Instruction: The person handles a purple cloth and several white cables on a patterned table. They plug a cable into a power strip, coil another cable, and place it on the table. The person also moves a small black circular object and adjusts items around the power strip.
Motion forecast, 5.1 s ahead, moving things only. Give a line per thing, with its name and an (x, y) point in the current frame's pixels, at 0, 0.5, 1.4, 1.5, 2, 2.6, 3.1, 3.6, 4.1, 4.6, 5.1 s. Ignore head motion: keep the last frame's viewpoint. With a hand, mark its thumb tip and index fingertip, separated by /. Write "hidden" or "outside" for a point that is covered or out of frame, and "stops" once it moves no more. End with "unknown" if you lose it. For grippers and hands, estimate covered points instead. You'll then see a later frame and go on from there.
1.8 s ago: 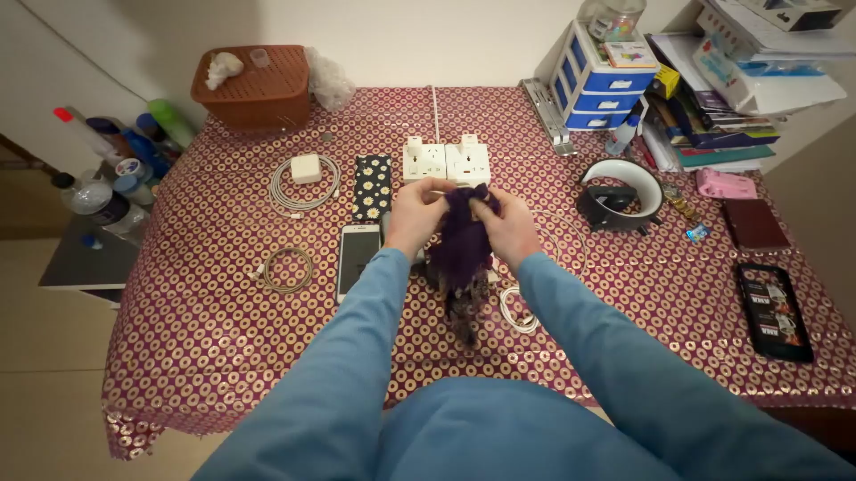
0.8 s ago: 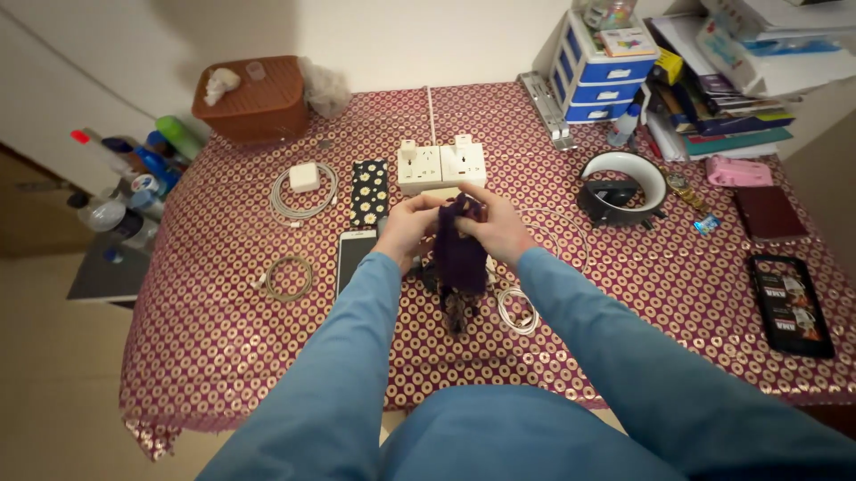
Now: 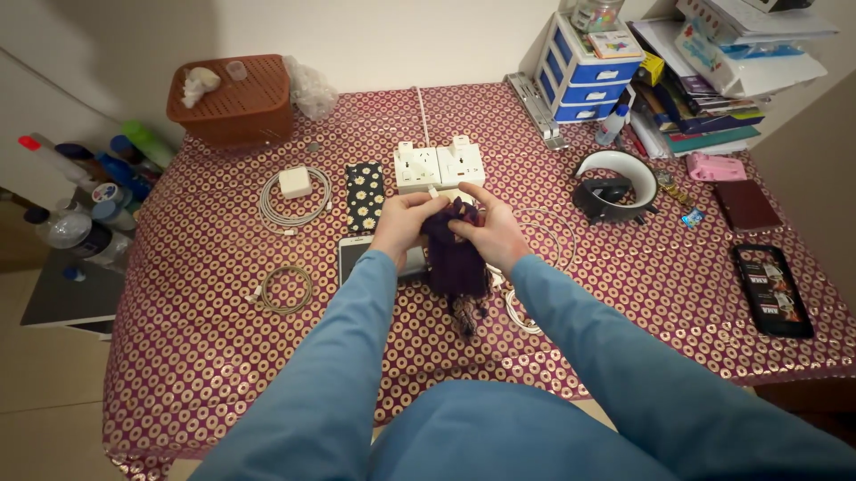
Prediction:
purple patterned cloth: (457, 261) (463, 273) (459, 270) (458, 269) (455, 272) (451, 270) (450, 264) (446, 269) (444, 269) (443, 262) (441, 255)
white charging cable: (539, 234) (475, 204) (453, 210) (446, 211) (433, 208) (426, 208) (395, 192) (384, 193) (401, 198) (419, 197) (419, 198)
left hand: (442, 199)/(447, 205) (416, 176)/(417, 183) (441, 209)/(441, 216) (432, 198)/(434, 210) (418, 190)/(428, 206) (423, 197)/(423, 202) (379, 166)/(384, 179) (362, 168)/(366, 177) (393, 181)/(396, 191) (412, 194)/(415, 201) (415, 193)/(414, 203)
right hand: (451, 227)/(458, 185) (457, 244)/(463, 202) (452, 236)/(459, 194) (451, 237)/(456, 195) (449, 238)/(456, 196) (443, 236)/(445, 193) (441, 229)/(441, 188) (440, 236)/(437, 196) (437, 234)/(436, 195) (434, 223)/(434, 186) (432, 220)/(432, 184)

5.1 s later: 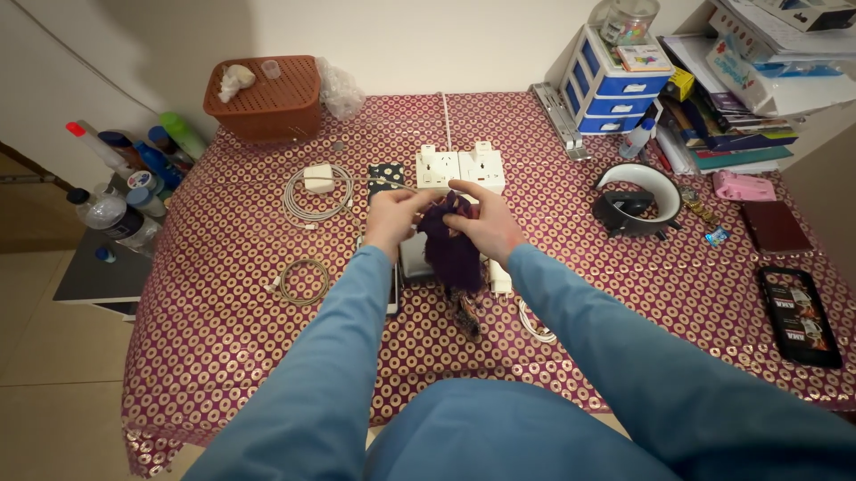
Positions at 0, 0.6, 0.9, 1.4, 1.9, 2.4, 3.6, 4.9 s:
purple patterned cloth: (455, 257) (459, 263) (460, 267) (448, 258) (455, 257) (442, 261) (565, 310) (565, 310)
white charging cable: (436, 199) (435, 203) (377, 171) (394, 173) (364, 170) (379, 173) (425, 188) (469, 268)
left hand: (432, 194)/(431, 204) (433, 195)/(433, 206) (375, 156)/(382, 170) (415, 172)/(420, 186) (384, 165)/(392, 174) (396, 164)/(405, 172) (452, 167)/(457, 175) (501, 172)/(499, 178)
right hand: (448, 222)/(449, 186) (454, 230)/(455, 195) (457, 232)/(456, 196) (444, 220)/(443, 185) (465, 229)/(456, 204) (439, 217)/(434, 211) (479, 219)/(474, 224) (506, 193)/(510, 179)

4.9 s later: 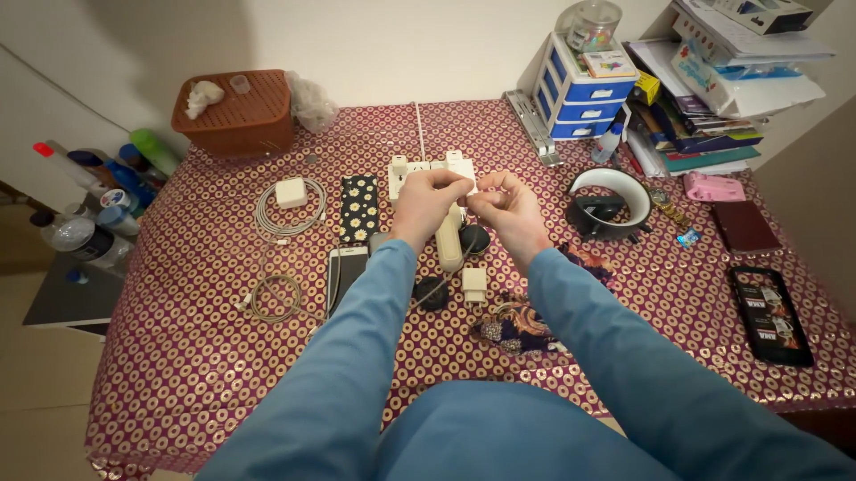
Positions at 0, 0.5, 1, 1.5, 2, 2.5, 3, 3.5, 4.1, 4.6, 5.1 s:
white charging cable: (441, 278) (449, 211) (446, 188) (447, 191) (446, 193) (445, 194) (446, 197) (446, 204) (445, 207) (433, 231) (433, 231)
left hand: (469, 181)/(468, 186) (455, 154)/(465, 149) (453, 130)/(452, 128) (453, 144)/(450, 139) (450, 142)/(448, 135) (453, 142)/(449, 137) (454, 142)/(452, 136) (458, 145)/(452, 140) (457, 148)/(454, 142) (392, 182)/(382, 177) (394, 181)/(384, 174)
right hand: (475, 202)/(478, 187) (472, 148)/(467, 140) (463, 135)/(461, 128) (462, 138)/(457, 133) (460, 139)/(456, 134) (460, 140)/(458, 135) (462, 140)/(458, 136) (465, 144)/(460, 138) (465, 147)/(462, 142) (484, 186)/(485, 181) (480, 187)/(480, 177)

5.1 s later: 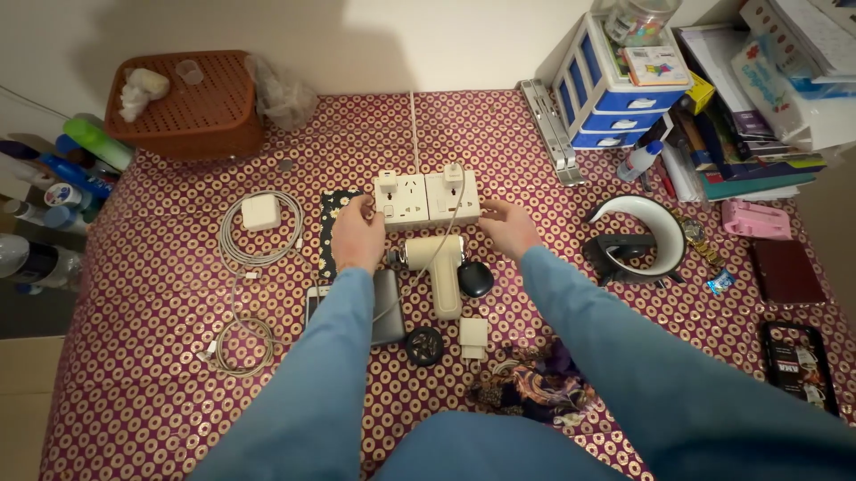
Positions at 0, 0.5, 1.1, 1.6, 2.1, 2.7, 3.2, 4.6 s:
white charging cable: (423, 274) (459, 270) (487, 298) (504, 318) (536, 313) (583, 285) (608, 246) (697, 331)
left hand: (381, 212)/(370, 200) (471, 258)/(471, 256) (474, 316)/(478, 318) (466, 342)/(471, 343) (473, 370)/(476, 371) (575, 313)/(571, 322) (548, 304)/(547, 308) (538, 330)/(532, 315)
right hand: (484, 220)/(485, 204) (442, 309)/(429, 308) (516, 281)/(500, 287) (521, 304)/(506, 310) (550, 292)/(534, 296) (576, 267)/(572, 277) (617, 230)/(605, 233) (538, 324)/(535, 309)

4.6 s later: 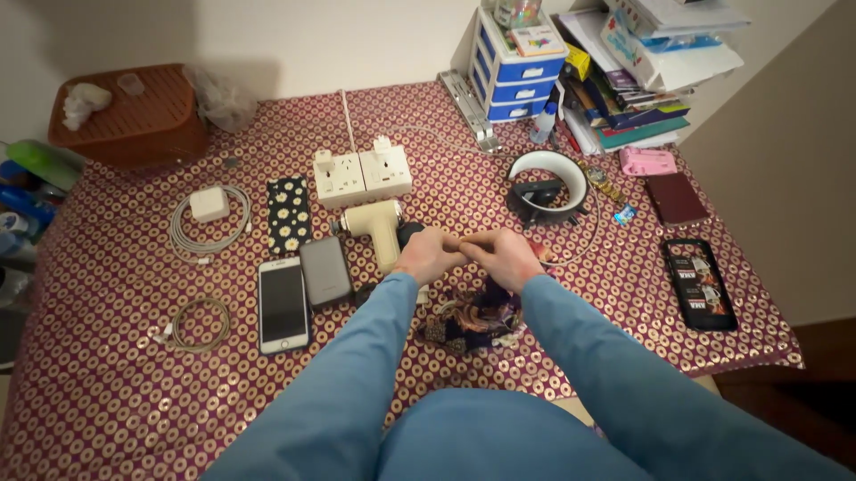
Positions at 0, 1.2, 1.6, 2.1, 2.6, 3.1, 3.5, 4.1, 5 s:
white charging cable: (591, 234) (611, 244) (600, 228) (594, 226) stops
small round black earbud case: (408, 234) (434, 252) (424, 200) (420, 202) (416, 205) (414, 216) (413, 214) (416, 214) (412, 223)
left hand: (466, 259)/(462, 251) (437, 270)/(427, 240) (432, 225)/(422, 184) (426, 227)/(421, 185) (417, 226)/(422, 187) (417, 239)/(421, 201) (418, 237)/(414, 197) (418, 236)/(419, 198) (415, 242)/(416, 208)
right hand: (465, 252)/(463, 244) (474, 248)/(480, 244) (468, 213)/(472, 217) (447, 213)/(454, 210) (445, 217)/(449, 217) (441, 226)/(445, 223) (439, 226)/(443, 217) (440, 226)/(443, 216) (445, 237)/(447, 228)

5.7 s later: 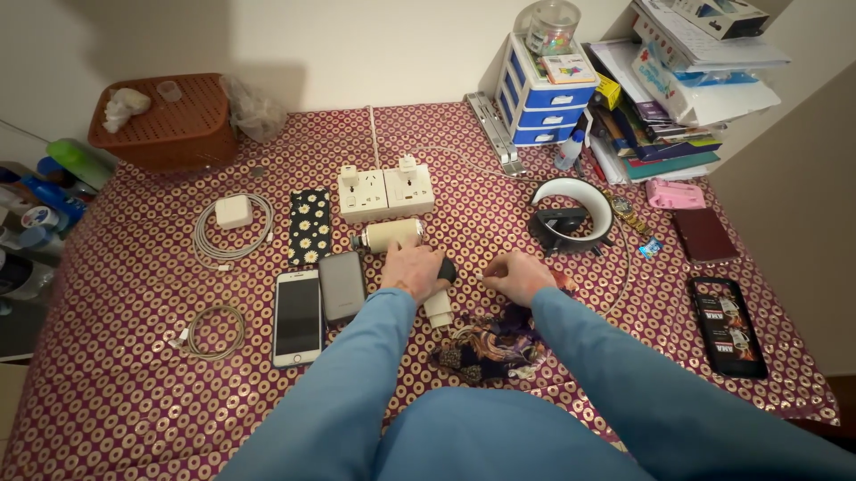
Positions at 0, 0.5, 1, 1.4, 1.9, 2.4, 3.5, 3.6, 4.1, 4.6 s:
purple patterned cloth: (492, 343) (492, 343) (527, 344) (494, 295) (469, 319) (484, 328) (393, 310) (391, 304) (391, 317) (405, 323)
white charger plug: (439, 309) (439, 309) (447, 318) (449, 286) (454, 289) (427, 280) (379, 253) (372, 249) (342, 252) (356, 251)
left hand: (447, 287)/(436, 263) (422, 290)/(418, 281) (449, 329)/(434, 297) (452, 299)/(443, 265) (456, 303)/(449, 275) (439, 275)/(421, 253) (397, 246)/(395, 221) (387, 240)/(387, 216) (354, 238)/(355, 213) (361, 236)/(373, 235)
right hand: (484, 283)/(488, 275) (476, 285)/(480, 270) (518, 350)/(508, 330) (512, 251)/(498, 238) (471, 269)/(474, 263) (478, 261)/(470, 272) (408, 267)/(405, 258) (406, 262)/(404, 259) (401, 268)/(394, 264) (415, 257)/(404, 265)

